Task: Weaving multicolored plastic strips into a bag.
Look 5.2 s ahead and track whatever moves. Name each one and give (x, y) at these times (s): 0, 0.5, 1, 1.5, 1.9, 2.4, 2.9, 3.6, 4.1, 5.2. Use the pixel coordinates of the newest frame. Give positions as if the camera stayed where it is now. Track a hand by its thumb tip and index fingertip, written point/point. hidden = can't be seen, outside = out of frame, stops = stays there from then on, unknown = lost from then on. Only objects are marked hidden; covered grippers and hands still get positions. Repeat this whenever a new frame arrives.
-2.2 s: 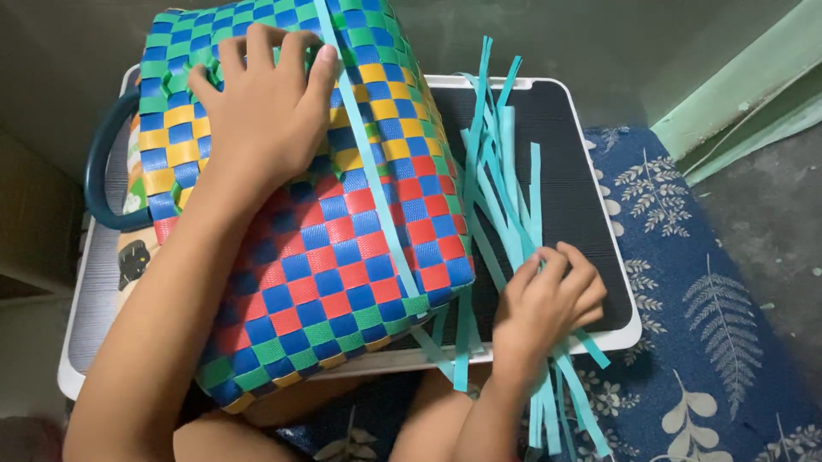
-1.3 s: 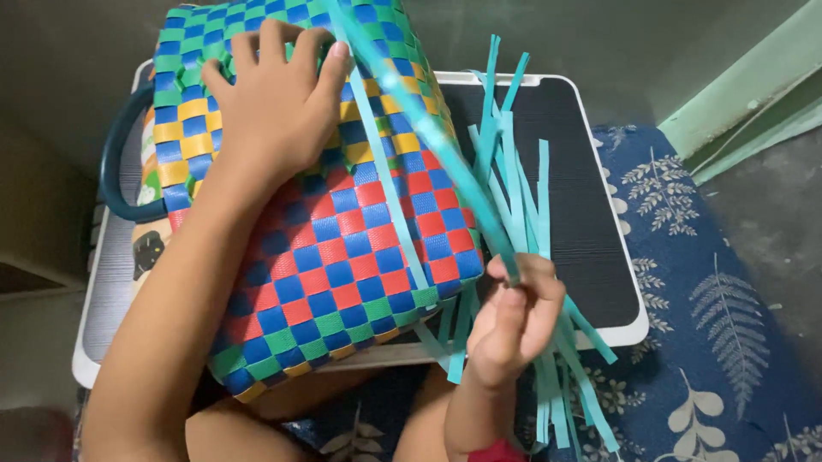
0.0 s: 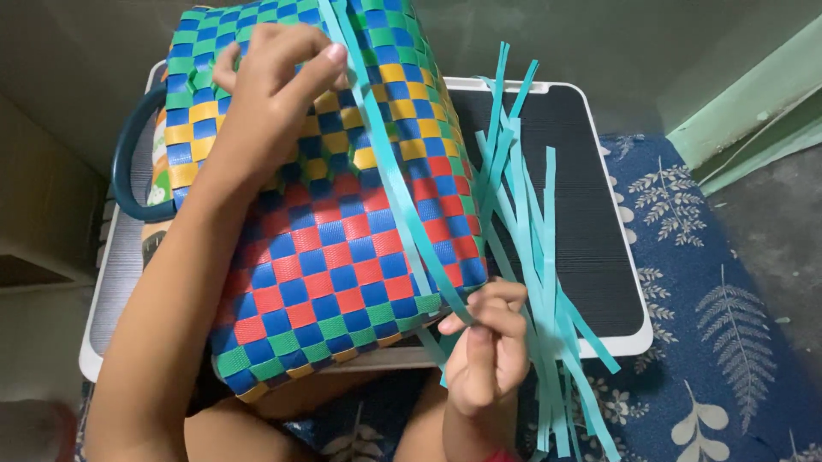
narrow pale blue plastic strip: (380, 144) (403, 142) (413, 136) stops
dark teal plastic strip: (380, 135) (370, 125) (376, 129) (361, 119) (339, 120) (331, 110) (353, 120) (352, 122) (353, 121) (357, 103)
left hand: (347, 68)/(336, 80) (370, 147)/(372, 136) (381, 191)/(387, 171) (443, 300)/(447, 274) (432, 263)/(420, 245) (404, 186)/(399, 190) (401, 221)/(396, 211) (399, 226)/(385, 211) (404, 233)/(388, 210) (410, 186)/(353, 203)
right hand: (478, 326)/(471, 306) (458, 319)/(454, 308) (448, 308)/(452, 288) (446, 289)/(462, 259) (474, 295)/(481, 264) (466, 268)/(476, 224) (466, 265)/(476, 223) (469, 266)/(480, 221) (467, 267)/(481, 221) (518, 257)/(545, 233)

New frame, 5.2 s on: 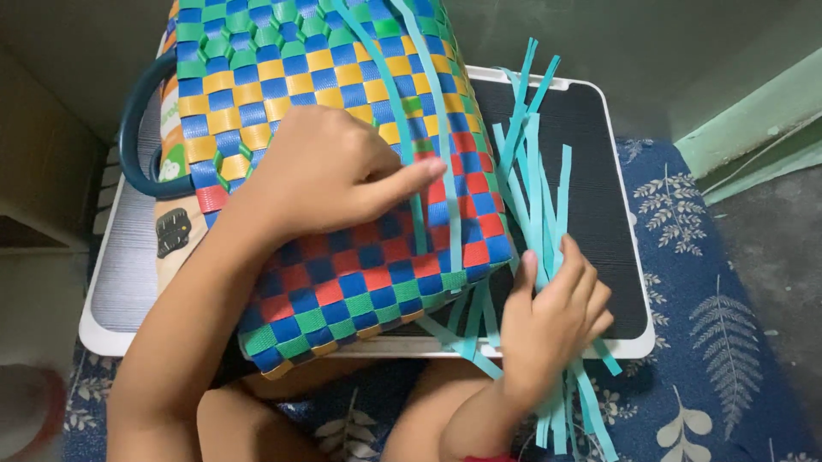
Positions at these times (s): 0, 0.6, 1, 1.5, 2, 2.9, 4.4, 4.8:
wide light blue plastic strip: (563, 225) (551, 231) (549, 222) (567, 135) (474, 143) (352, 139) (521, 181) (471, 178)
left hand: (432, 181)/(370, 194) (406, 110)/(356, 153) (405, 111)/(365, 149) (412, 137)/(370, 162) (423, 340)/(508, 265) (413, 224)/(427, 106) (424, 294)/(476, 245) (430, 321)/(480, 278)
right hand: (530, 260)/(558, 237) (520, 275)/(528, 257) (545, 262)/(549, 264) (561, 286)/(566, 289) (489, 322)/(502, 319) (506, 321)/(496, 294) (498, 336)/(461, 331) (472, 332)/(438, 331)

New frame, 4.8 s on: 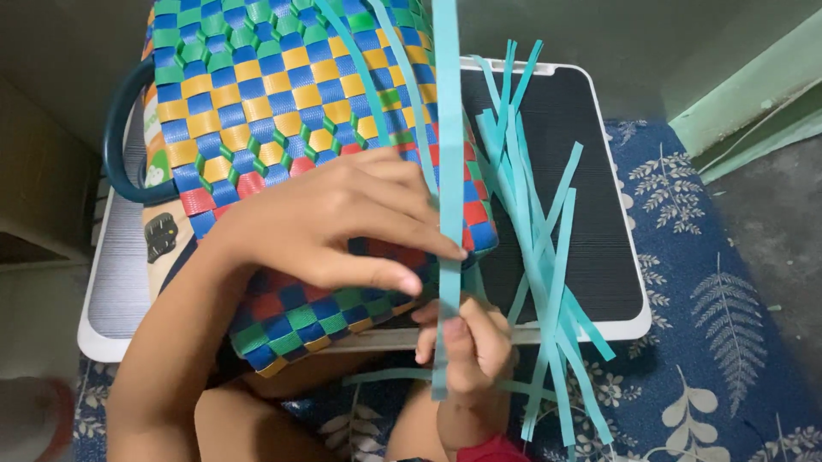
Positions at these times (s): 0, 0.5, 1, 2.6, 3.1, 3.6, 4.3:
wide light blue plastic strip: (451, 160) (400, 139) (378, 118) hidden hidden (478, 214) hidden
light blue plastic strip: (430, 375) (430, 375) (430, 375) (430, 375) outside outside outside
left hand: (410, 301)/(458, 256) (404, 150)/(400, 93) (410, 150)/(405, 104) unknown
right hand: (460, 313)/(429, 315) (425, 311)/(416, 310) (417, 268)/(421, 254) (426, 439)/(430, 410) outside/(445, 436) outside/(396, 456) outside

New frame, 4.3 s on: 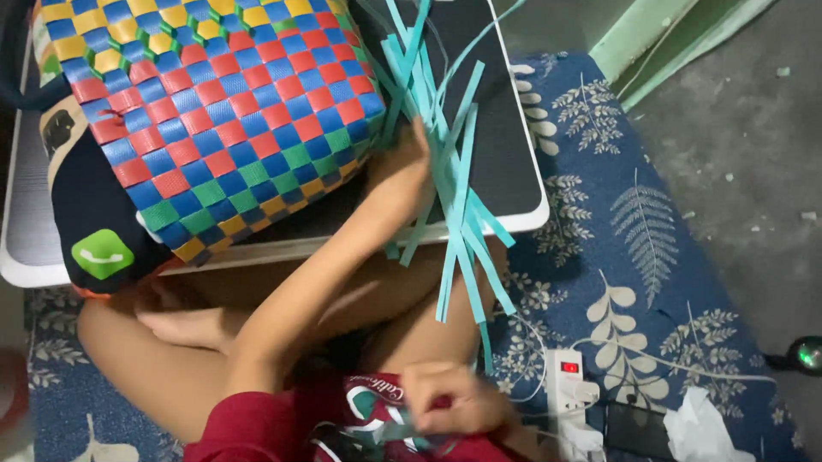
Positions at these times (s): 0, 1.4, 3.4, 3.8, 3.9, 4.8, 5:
multicolored woven plastic bag: (218, 90) (202, 68) outside outside stops
light blue plastic strip: (475, 417) hidden hidden (678, 321) (684, 275) (470, 115) (569, 148)
left hand: (419, 162)/(420, 118) (424, 166)/(410, 111) (300, 175)/(308, 95) (302, 172)/(312, 93) (305, 169)/(313, 95) (311, 177)/(320, 105) (311, 181)/(321, 110)

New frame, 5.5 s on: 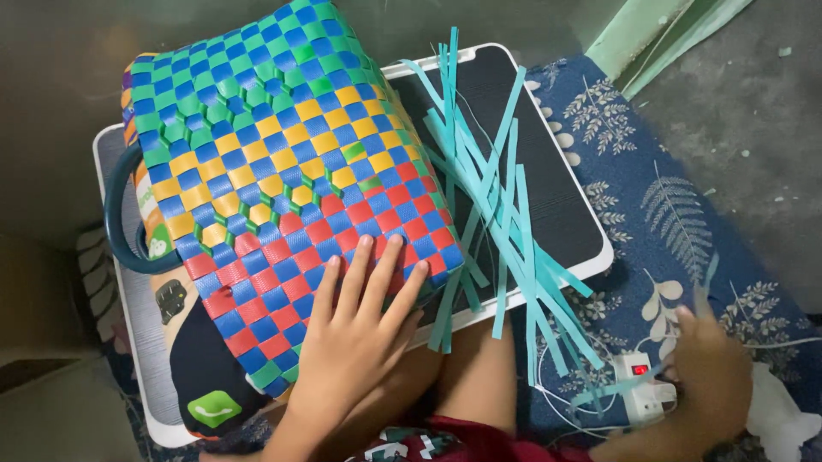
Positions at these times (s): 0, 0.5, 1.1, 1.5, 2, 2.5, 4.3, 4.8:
light blue plastic strip: (668, 359) (714, 272) (506, 204) (559, 226) (534, 205) (522, 184) stops
left hand: (415, 310)/(421, 260) (416, 310)/(421, 259) (416, 308)/(421, 258) (416, 309)/(423, 258) (415, 307)/(422, 258) (416, 308)/(421, 258) (417, 291)/(417, 241) (418, 293)/(417, 242)
right hand: (687, 304)/(703, 287) (706, 258)/(729, 231) (518, 267)/(511, 241) (549, 280)/(548, 254) (536, 269)/(544, 236) (552, 290)/(541, 248) (548, 6)/outside unknown

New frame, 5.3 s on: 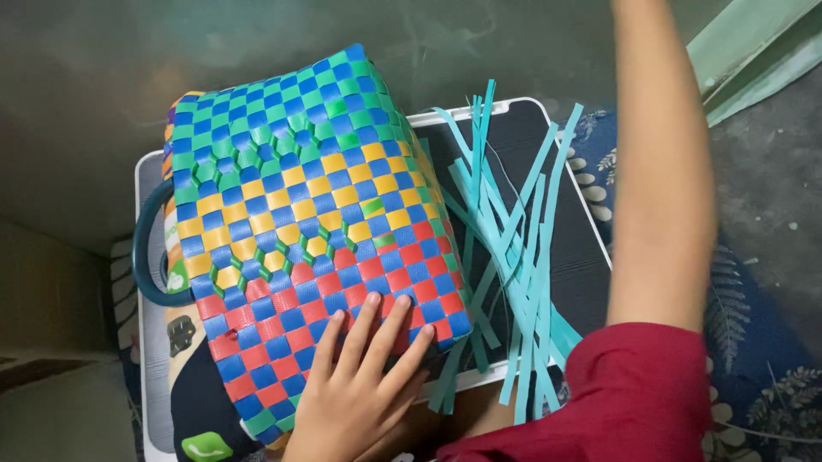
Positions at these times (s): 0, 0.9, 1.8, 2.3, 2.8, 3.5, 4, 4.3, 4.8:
thin light blue plastic strip: hidden hidden hidden hidden hidden (515, 274) (558, 286) (452, 399) (411, 386)
left hand: (419, 377)/(425, 325) (416, 376)/(423, 327) (417, 370)/(423, 320) (420, 373)/(423, 319) (423, 373)/(426, 321) (424, 376)/(430, 324) (426, 408)/(427, 361) outside outside

